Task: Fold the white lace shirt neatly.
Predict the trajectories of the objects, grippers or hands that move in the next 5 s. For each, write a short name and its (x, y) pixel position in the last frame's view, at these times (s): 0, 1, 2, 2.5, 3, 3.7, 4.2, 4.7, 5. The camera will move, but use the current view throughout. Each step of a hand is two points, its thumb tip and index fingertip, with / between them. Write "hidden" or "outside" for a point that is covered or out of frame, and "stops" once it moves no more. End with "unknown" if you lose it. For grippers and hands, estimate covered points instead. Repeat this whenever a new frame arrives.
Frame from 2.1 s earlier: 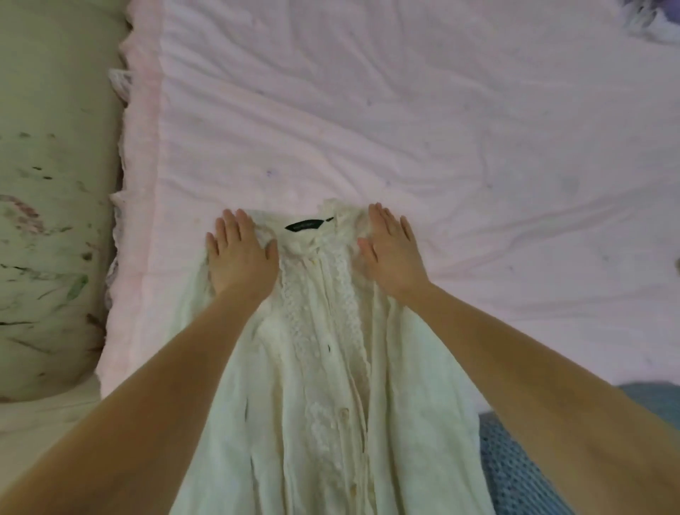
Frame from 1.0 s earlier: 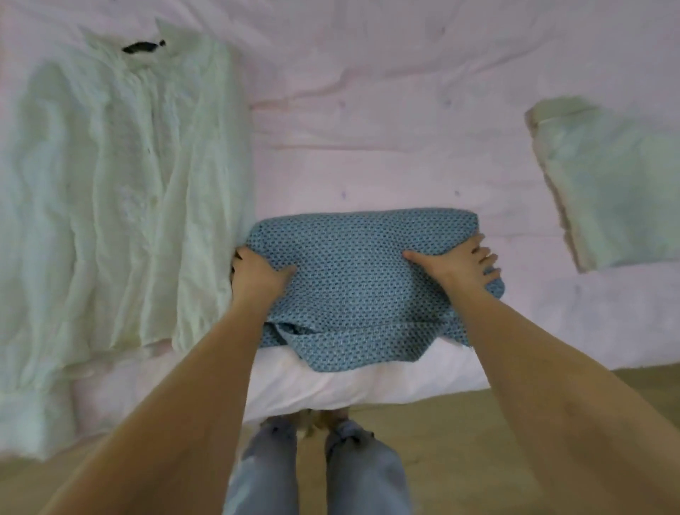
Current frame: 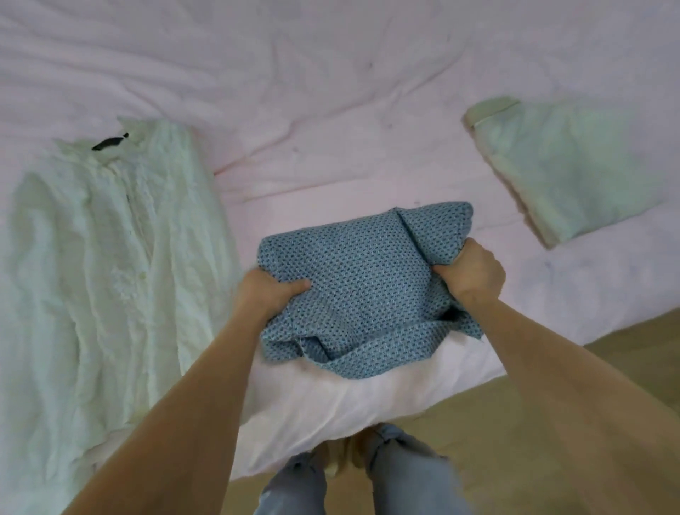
white lace shirt: (125, 287) (125, 287) (125, 287) (125, 287) (116, 280) (104, 258) (133, 259) (112, 282) (87, 302)
blue knit sweater: (367, 287) (606, 141) (615, 139) (490, 98) stops
left hand: (312, 283)/(286, 282) (610, 57)/(614, 30) (563, 113)/(556, 82) (193, 205)/(177, 184) (217, 276)/(204, 261) (235, 204)/(237, 188) (158, 309)/(174, 279) (30, 434)/(44, 400) (178, 404)/(164, 347)
right hand: (434, 261)/(454, 255) (639, 169)/(636, 202) (598, 144)/(586, 153) (271, 196)/(274, 193) (204, 251)/(209, 249) (239, 223)/(245, 218) (264, 283)/(267, 266) (208, 339)/(207, 340) (185, 325)/(200, 345)

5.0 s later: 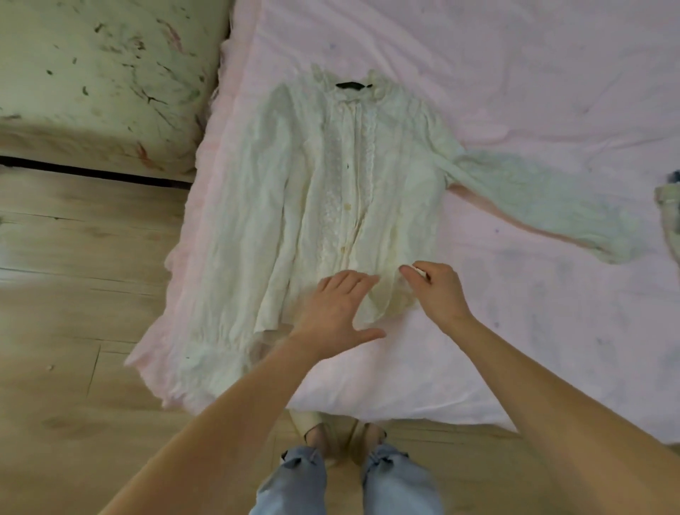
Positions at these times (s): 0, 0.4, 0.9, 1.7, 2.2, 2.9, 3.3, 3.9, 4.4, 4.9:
white lace shirt: (342, 212) (355, 204) (354, 207) (356, 211) (359, 206) (355, 211) (352, 211) (350, 212) (342, 214) (343, 214)
left hand: (384, 329)/(378, 277) (358, 273)/(369, 269) (362, 273)/(383, 270) (367, 269)/(391, 263) (361, 271)/(356, 280) (329, 339)/(336, 302) (322, 285)/(320, 297) (241, 304)/(257, 274) (290, 335)/(278, 304) (261, 289)/(261, 293)
right hand: (402, 266)/(421, 288) (444, 276)/(438, 270) (411, 295)/(407, 294) (476, 281)/(463, 275) (464, 285)/(471, 279) (359, 317)/(350, 295) (358, 283)/(351, 300) (338, 319)/(346, 284) (304, 285)/(304, 292) (298, 312)/(305, 282)

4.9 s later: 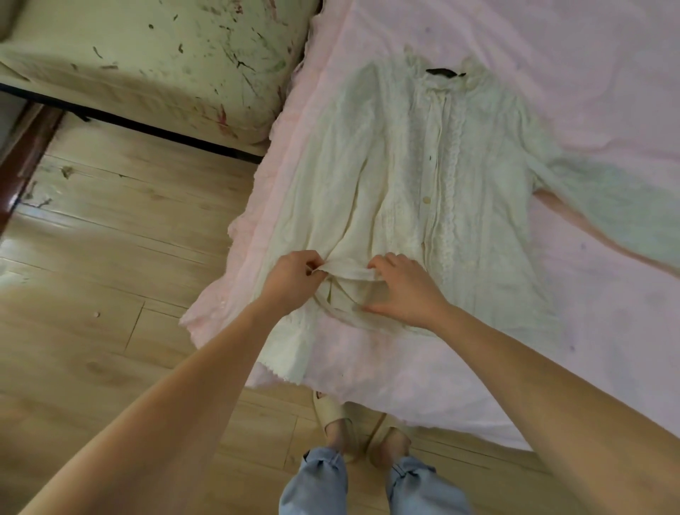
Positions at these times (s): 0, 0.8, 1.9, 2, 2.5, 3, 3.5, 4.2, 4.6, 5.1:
white lace shirt: (425, 204) (428, 208) (430, 211) (432, 212) (436, 207) (433, 207) (492, 212) (478, 267) (472, 272) (466, 276)
left hand: (326, 270)/(325, 274) (286, 286)/(305, 278) (407, 311)/(416, 299) (410, 309)/(418, 301) (415, 292)/(421, 291) (414, 294)/(415, 291) (481, 314)/(469, 309) (363, 336)/(360, 345) (402, 319)/(395, 308) (359, 339)/(365, 299)
right hand: (360, 300)/(370, 270) (416, 320)/(406, 298) (509, 332)/(501, 329) (536, 330)/(524, 329) (527, 339)/(533, 328) (547, 321)/(533, 305) (663, 325)/(641, 313) (441, 403)/(427, 341) (442, 357)/(431, 340) (420, 351)/(416, 313)

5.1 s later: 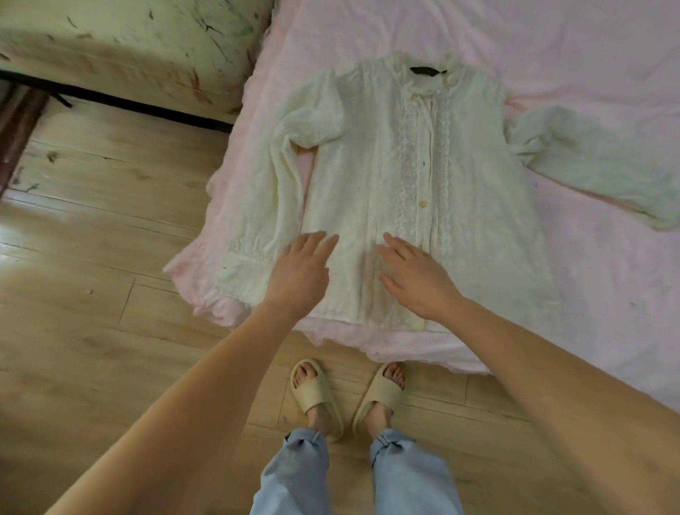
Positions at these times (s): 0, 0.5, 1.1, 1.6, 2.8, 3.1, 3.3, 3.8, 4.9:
white lace shirt: (422, 204) (422, 204) (419, 179) (412, 176) (417, 195) (420, 192) (432, 181) (419, 198) (418, 193)
left hand: (325, 267)/(329, 232) (305, 175)/(307, 180) (333, 90)/(314, 87) (330, 114)/(329, 96) (459, 91)/(464, 90) (463, 94)/(469, 85) (463, 85)/(467, 73) (425, 146)/(405, 141) (412, 138)/(413, 137)
right hand: (380, 275)/(378, 245) (367, 208)/(366, 219) (360, 83)/(343, 69) (343, 78)/(341, 77) (570, 127)/(572, 142) (543, 148)/(545, 145) (508, 138)/(509, 122) (435, 152)/(434, 149) (417, 154)/(433, 156)

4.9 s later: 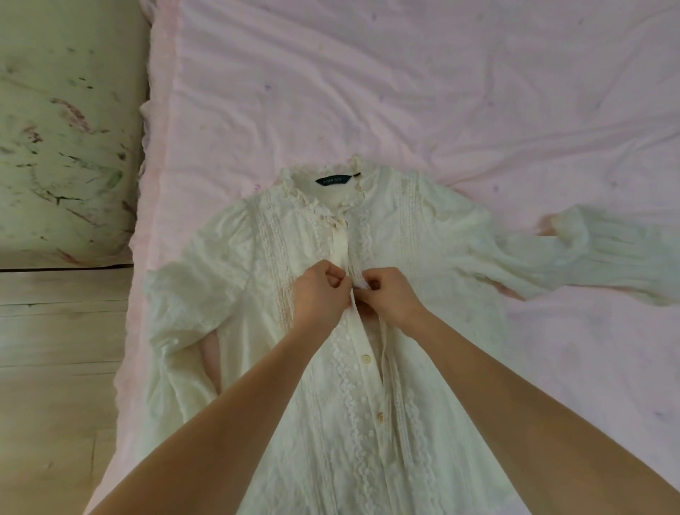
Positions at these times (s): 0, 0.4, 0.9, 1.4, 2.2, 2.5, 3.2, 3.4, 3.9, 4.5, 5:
white lace shirt: (364, 359) (367, 352) (367, 357) (367, 373) (438, 314) (486, 313) (472, 306) (499, 305) (490, 306) (507, 304) (473, 304)
left hand: (342, 277)/(343, 275) (345, 211)/(358, 229) (369, 272)/(351, 250) (383, 314)/(370, 305) (583, 222)/(571, 212) (637, 226)/(623, 234) (655, 318)/(661, 280) (678, 293)/(654, 289) (663, 299)/(645, 283) (646, 258)/(624, 260) (616, 240)/(597, 242)
right hand: (354, 289)/(373, 297) (370, 263)/(366, 279) (385, 409)/(387, 423) (474, 367)/(465, 368) (656, 254)/(673, 259) outside outside outside outside outside outside

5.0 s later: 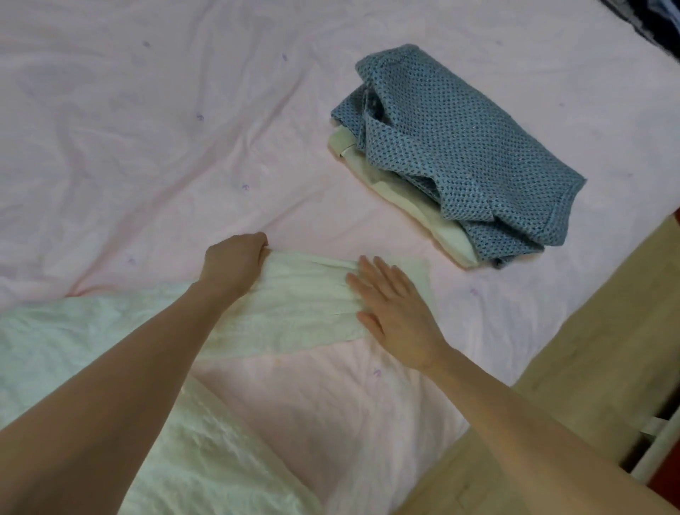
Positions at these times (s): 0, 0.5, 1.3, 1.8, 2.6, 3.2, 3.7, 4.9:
white lace shirt: (85, 441) (89, 461) outside outside (74, 512) outside outside outside
left hand: (263, 242)/(260, 247) (274, 254)/(281, 250) outside outside (66, 302)/(87, 317) (73, 307)/(82, 330) (62, 277)/(71, 291) (15, 478)/(35, 461)
right hand: (364, 310)/(358, 276) (380, 293)/(387, 274) outside (33, 476)/(26, 463) (164, 370)/(148, 367) (168, 365)/(154, 355) (165, 366)/(160, 359) (74, 472)/(76, 490)

